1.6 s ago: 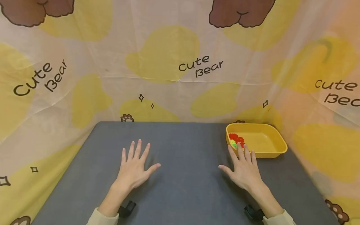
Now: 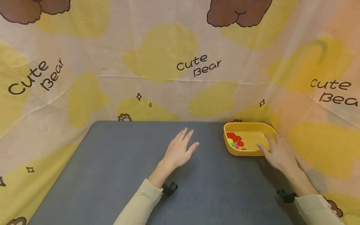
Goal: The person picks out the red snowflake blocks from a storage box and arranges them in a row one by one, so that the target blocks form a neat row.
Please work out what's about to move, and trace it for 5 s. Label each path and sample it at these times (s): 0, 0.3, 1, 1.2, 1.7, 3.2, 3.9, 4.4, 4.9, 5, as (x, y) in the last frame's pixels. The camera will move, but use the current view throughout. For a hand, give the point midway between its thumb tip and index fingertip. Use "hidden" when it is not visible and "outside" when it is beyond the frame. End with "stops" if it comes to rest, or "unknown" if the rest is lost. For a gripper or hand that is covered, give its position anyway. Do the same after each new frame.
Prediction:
yellow plastic storage box: (253, 139) (253, 139) (253, 139) (253, 139) (253, 139) (233, 139) (209, 140) (191, 143) (178, 146) (175, 147)
left hand: (193, 137) (203, 133) (219, 138) (222, 139) (231, 141) (210, 141) (183, 144) (165, 148) (151, 150) (148, 151)
right hand: (261, 140) (267, 137) (275, 142) (275, 143) (275, 144) (255, 145) (229, 146) (212, 148) (199, 151) (196, 152)

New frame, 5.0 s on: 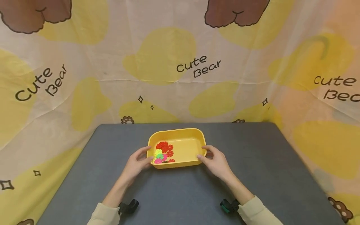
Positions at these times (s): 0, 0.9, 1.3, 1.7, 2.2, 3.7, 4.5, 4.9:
yellow plastic storage box: (177, 148) (170, 151) stops
red snowflake block: (170, 153) (170, 153) (170, 153) (170, 153) (170, 153) (170, 153) (156, 153) (157, 153)
left hand: (150, 153) (141, 154) stops
right hand: (198, 153) (191, 155) (192, 154) (194, 149) (188, 146) (157, 152) (156, 156) (157, 157)

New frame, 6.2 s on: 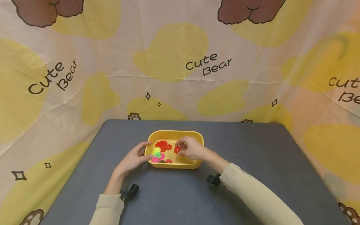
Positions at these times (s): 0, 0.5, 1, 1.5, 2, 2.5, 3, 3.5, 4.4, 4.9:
red snowflake block: (177, 149) (190, 145) (206, 136) (211, 137) (211, 141) stops
right hand: (174, 151) (187, 147) (203, 138) (208, 138) (209, 141) (213, 139) (211, 133) (199, 135) (173, 147) (165, 155)

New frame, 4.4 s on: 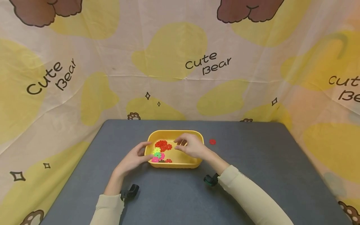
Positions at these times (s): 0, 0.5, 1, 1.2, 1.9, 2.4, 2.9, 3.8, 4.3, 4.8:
red snowflake block: (169, 161) (169, 161) (169, 161) (169, 161) (168, 158) (170, 152) (175, 149) (201, 142) (216, 138) (222, 140)
right hand: (173, 146) (165, 155) (164, 160) (163, 161) (165, 160) (166, 154) (171, 151) (197, 143) (212, 138) (218, 140)

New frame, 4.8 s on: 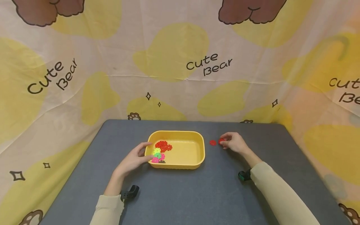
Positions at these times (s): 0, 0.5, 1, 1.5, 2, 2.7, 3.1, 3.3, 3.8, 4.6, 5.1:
right hand: (218, 141) (218, 142) (221, 140) (214, 136) (202, 136) (186, 138) (177, 141) (174, 142) (168, 143) (165, 147) (165, 148)

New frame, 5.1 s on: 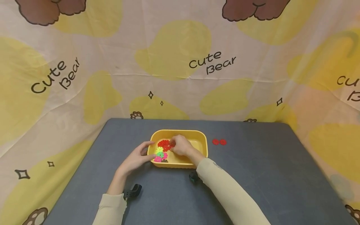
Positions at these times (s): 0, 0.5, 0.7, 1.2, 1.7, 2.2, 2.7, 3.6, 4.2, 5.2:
red snowflake block: (172, 145) (172, 148) (175, 148) (180, 148) (186, 146) (203, 146) (221, 139) (232, 142) (231, 143) hidden
right hand: (168, 148) (169, 150) (170, 150) (176, 149) (182, 148) (200, 146) (220, 141) (229, 141) (229, 140) (208, 136)

